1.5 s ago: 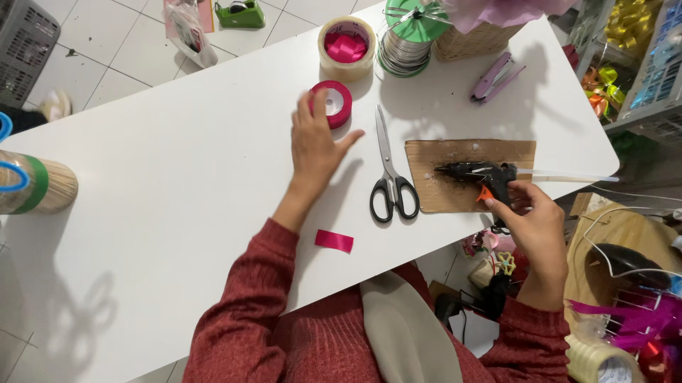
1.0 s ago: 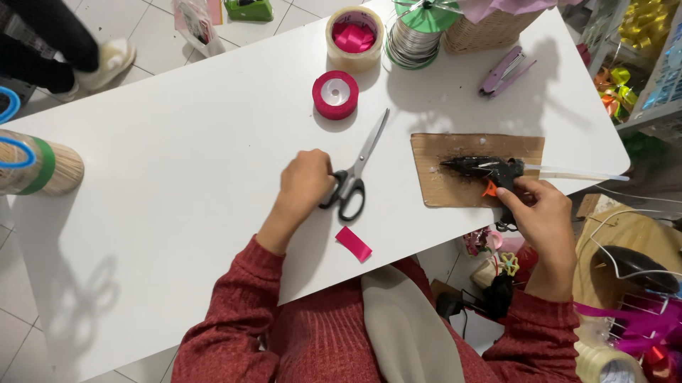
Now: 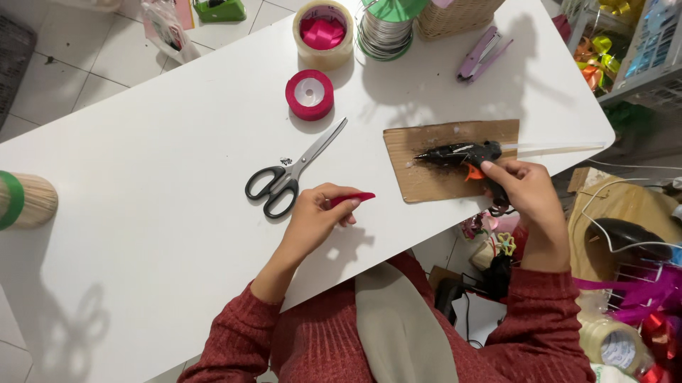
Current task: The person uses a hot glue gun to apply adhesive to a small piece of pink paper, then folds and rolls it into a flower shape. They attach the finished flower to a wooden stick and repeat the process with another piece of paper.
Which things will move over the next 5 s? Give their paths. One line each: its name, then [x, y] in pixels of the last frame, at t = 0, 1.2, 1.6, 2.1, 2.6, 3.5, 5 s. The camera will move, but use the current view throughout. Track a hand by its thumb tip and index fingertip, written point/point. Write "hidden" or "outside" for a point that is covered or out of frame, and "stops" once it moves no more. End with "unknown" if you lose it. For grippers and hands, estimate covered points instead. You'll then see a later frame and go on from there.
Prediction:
small pink ribbon piece: [353, 198] [500, 248] [534, 271] [461, 292] [455, 283] [478, 260] [460, 237]
black hot glue gun: [469, 155] [561, 177] [611, 221] [584, 318] [567, 299] [566, 285] [497, 134]
left hand: [356, 201]/[366, 195] [471, 235]/[466, 236] [474, 255]/[469, 279] [446, 270]/[438, 296] [444, 265]/[434, 291] [453, 256]/[447, 281] [429, 224]/[430, 242]
right hand: [484, 164]/[488, 185] [495, 238]/[523, 200] [573, 266]/[544, 230] [577, 351]/[551, 314] [569, 338]/[536, 298] [564, 320]/[543, 309] [506, 140]/[521, 148]

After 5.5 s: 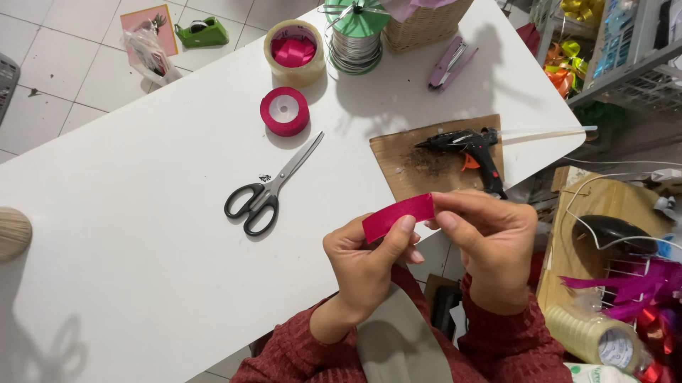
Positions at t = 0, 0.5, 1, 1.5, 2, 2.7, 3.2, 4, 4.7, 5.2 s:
small pink ribbon piece: [399, 215] [398, 231] [403, 255] [397, 257] [404, 254] [407, 251] [409, 249] [403, 246] [392, 219] [389, 215]
left hand: [408, 218]/[411, 234] [387, 224]/[399, 205] [406, 238]/[412, 240] [405, 236]/[412, 240] [407, 236]/[408, 240] [409, 235]/[411, 237] [409, 234]/[411, 235] [403, 232]/[405, 232] [379, 218]/[386, 220] [381, 219]/[384, 224]
right hand: [438, 215]/[435, 197] [423, 220]/[424, 206] [430, 240]/[427, 232] [424, 251]/[422, 241] [458, 249]/[440, 232] [419, 239]/[422, 235] [418, 237]/[417, 235] [416, 221]/[419, 226] [428, 223]/[422, 203] [476, 158]/[482, 144]

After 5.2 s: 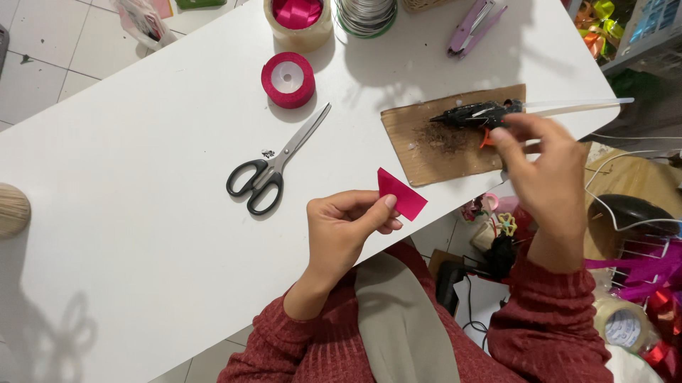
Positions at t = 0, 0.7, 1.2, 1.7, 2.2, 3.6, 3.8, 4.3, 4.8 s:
small pink ribbon piece: [401, 195] [393, 177] [404, 176] [406, 179] [406, 179] [401, 196] [405, 199] [420, 209] [417, 206]
black hot glue gun: [486, 114] [483, 136] [527, 209] [513, 205] [512, 207] [478, 117] [472, 117] stops
left hand: [391, 199]/[395, 205] [384, 184]/[388, 186] [397, 185]/[398, 193] [398, 187]/[398, 194] [398, 187]/[400, 193] [389, 200]/[395, 210] [393, 203]/[398, 214] [413, 218]/[412, 214] [412, 218]/[414, 212]
right hand: [498, 132]/[504, 117] [481, 158]/[493, 139] [531, 247]/[516, 224] [512, 236]/[506, 226] [511, 236]/[503, 225] [491, 127]/[508, 127] [440, 194]/[449, 167] [419, 232]/[421, 200] [418, 223]/[423, 208]

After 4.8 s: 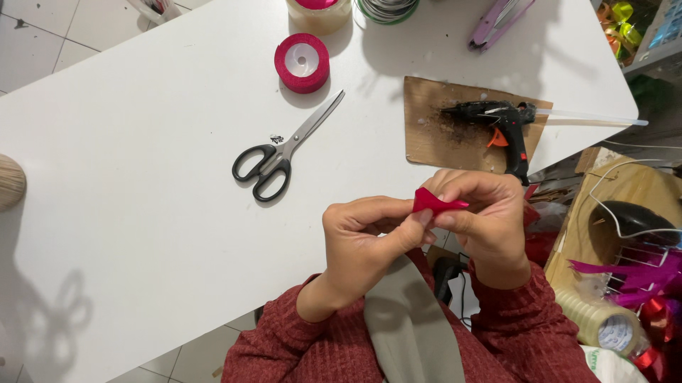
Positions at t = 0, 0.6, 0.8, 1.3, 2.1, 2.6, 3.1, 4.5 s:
small pink ribbon piece: [436, 203] [438, 213] [439, 216] [430, 206] [407, 185] [407, 189] stops
left hand: [430, 216]/[432, 209] [350, 218]/[428, 201] [400, 220]/[420, 197] [413, 206]/[417, 201] [385, 183]/[388, 187] [395, 188]/[393, 191] [393, 188]/[390, 189] [419, 218]/[401, 185]
right hand: [436, 221]/[441, 205] [444, 224]/[452, 213] [443, 226]/[449, 217] [429, 224]/[437, 213] [425, 195]/[416, 193] [418, 195]/[423, 193] [412, 201]/[421, 193] [418, 196]/[418, 197]

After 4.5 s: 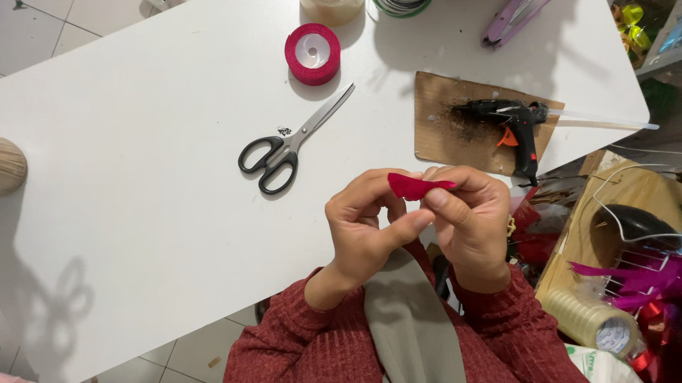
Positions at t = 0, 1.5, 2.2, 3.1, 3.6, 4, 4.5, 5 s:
small pink ribbon piece: [416, 186] [397, 174] [400, 157] [420, 175] [421, 174] [422, 174] [422, 175] [421, 179]
black hot glue gun: [510, 113] [511, 114] [501, 133] [538, 202] [533, 200] [533, 198] [533, 200] [564, 204]
left hand: [432, 214]/[414, 180] [399, 188]/[402, 191] [404, 167]/[410, 175] [421, 187]/[427, 193] [423, 189]/[428, 195] [424, 187]/[430, 195] [424, 189]/[429, 195] [423, 192]/[426, 201]
right hand: [429, 192]/[429, 193] [525, 145]/[549, 141] [497, 158]/[508, 153] [530, 229]/[533, 191] [525, 222]/[528, 196] [527, 219]/[529, 211] [527, 223]/[529, 205] [603, 233]/[557, 236]

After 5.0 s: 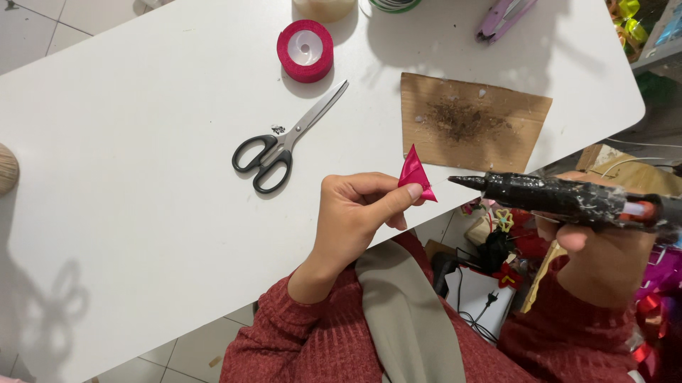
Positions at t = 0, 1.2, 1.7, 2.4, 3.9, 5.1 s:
small pink ribbon piece: [416, 176] [417, 179] [411, 177] [422, 200] [423, 220] [428, 209]
black hot glue gun: [559, 198] [530, 179] [572, 174] [483, 113] stops
left hand: [418, 188]/[422, 197] [420, 193]/[424, 200] [412, 190]/[414, 202] [426, 212]/[424, 223] [417, 202]/[421, 215] [420, 204]/[425, 213]
right hand: [599, 226]/[554, 231] [522, 209]/[530, 191] [589, 212]/[558, 172] [500, 129]/[512, 125] [429, 197]/[431, 199] [426, 208]/[428, 200]

